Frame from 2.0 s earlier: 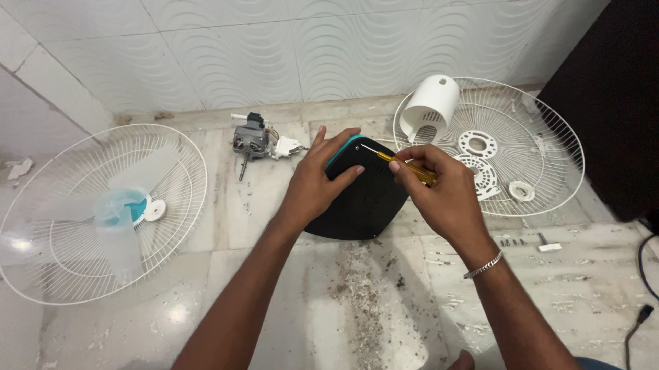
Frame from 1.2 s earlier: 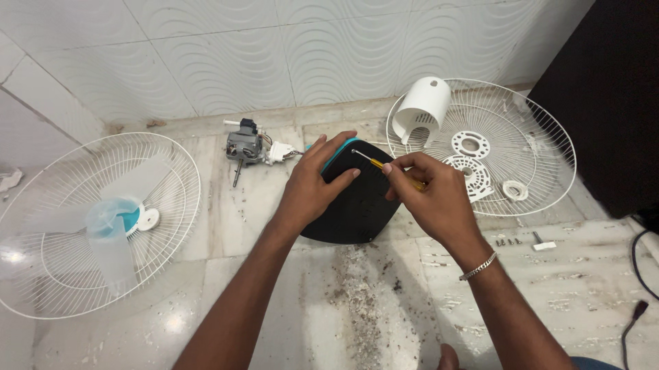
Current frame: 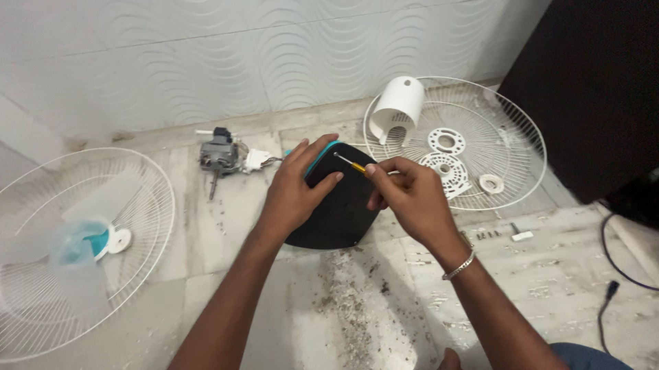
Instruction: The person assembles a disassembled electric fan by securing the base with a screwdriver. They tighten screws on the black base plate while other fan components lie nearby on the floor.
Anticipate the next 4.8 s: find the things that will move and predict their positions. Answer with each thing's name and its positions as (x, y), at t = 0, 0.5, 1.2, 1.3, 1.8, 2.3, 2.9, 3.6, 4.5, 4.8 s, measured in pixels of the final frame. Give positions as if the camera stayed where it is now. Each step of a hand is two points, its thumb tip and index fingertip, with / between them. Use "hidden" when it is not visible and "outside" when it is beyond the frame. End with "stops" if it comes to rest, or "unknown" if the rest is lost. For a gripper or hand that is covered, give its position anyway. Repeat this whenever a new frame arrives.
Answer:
yellow-handled screwdriver: (368, 172) (372, 168) (377, 165) (379, 166) (385, 166) (390, 161) (390, 163) (389, 163) (390, 165) (387, 168)
black and teal fan base: (332, 198) (335, 192) (340, 184) stops
left hand: (341, 177)/(333, 136) (344, 171)/(340, 129) (352, 162)/(357, 120) stops
right hand: (372, 170)/(370, 178) (374, 169)/(373, 169) (378, 173)/(379, 175) (378, 174)/(381, 176) (380, 171)/(391, 169) (385, 167)/(393, 159) (388, 165)/(394, 162) (384, 172)/(391, 162) (390, 166)/(389, 167) (386, 168)/(384, 170)

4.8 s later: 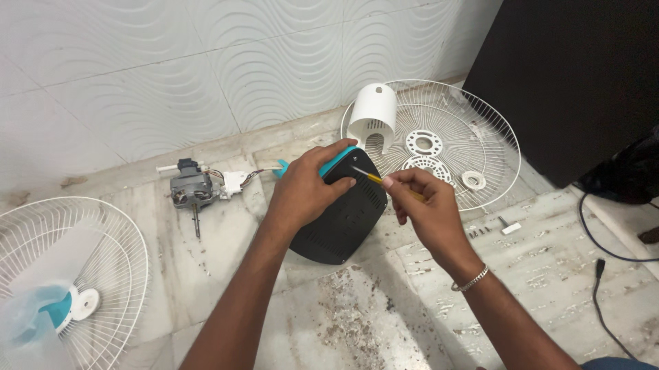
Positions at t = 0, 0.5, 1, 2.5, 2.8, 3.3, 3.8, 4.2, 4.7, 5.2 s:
yellow-handled screwdriver: (387, 183) (389, 179) (384, 179) (361, 190) (356, 188) (368, 189) (352, 204) stops
black and teal fan base: (339, 208) (337, 208) (337, 205) (315, 237) (315, 242) (307, 237) (309, 237) stops
left hand: (354, 185)/(353, 138) (352, 185)/(350, 140) (353, 184)/(351, 137) (311, 214)/(300, 172) (314, 215)/(305, 173) (308, 212)/(302, 168) (316, 210)/(307, 167) (318, 209)/(309, 165) (322, 207)/(314, 162) (322, 207)/(317, 163)
right hand: (387, 182)/(384, 185) (391, 178)/(388, 182) (384, 190)/(386, 180) (364, 189)/(357, 179) (363, 183)/(351, 194) (370, 199)/(366, 186) (355, 207)/(349, 208) (356, 208)/(353, 202) (359, 205)/(355, 196) (356, 214)/(354, 195)

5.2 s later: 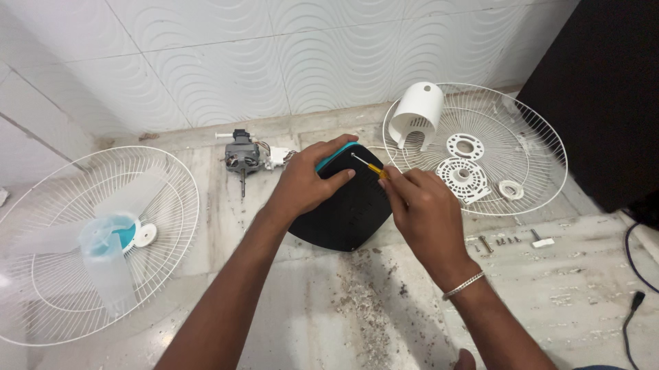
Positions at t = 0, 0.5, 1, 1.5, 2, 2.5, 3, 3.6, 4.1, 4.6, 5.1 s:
yellow-handled screwdriver: (384, 175) (399, 170) (387, 177) (385, 174) (399, 169) (394, 172) (391, 177) stops
right hand: (383, 185)/(385, 167) (398, 175)/(401, 161) (387, 179)/(383, 176) (384, 183)/(385, 168) (395, 173)/(396, 156) (396, 176)/(393, 170) (392, 178)/(387, 175) (389, 178)/(384, 176) (382, 182)/(384, 169) (384, 187)/(376, 165) (389, 174)/(396, 176)

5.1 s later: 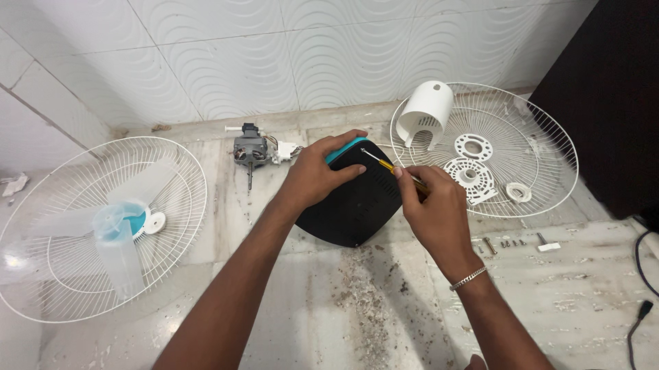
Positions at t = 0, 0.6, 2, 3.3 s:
right hand: (398, 171)/(405, 173) (393, 175)/(387, 175) (399, 172)/(397, 169) (401, 172)/(403, 166)

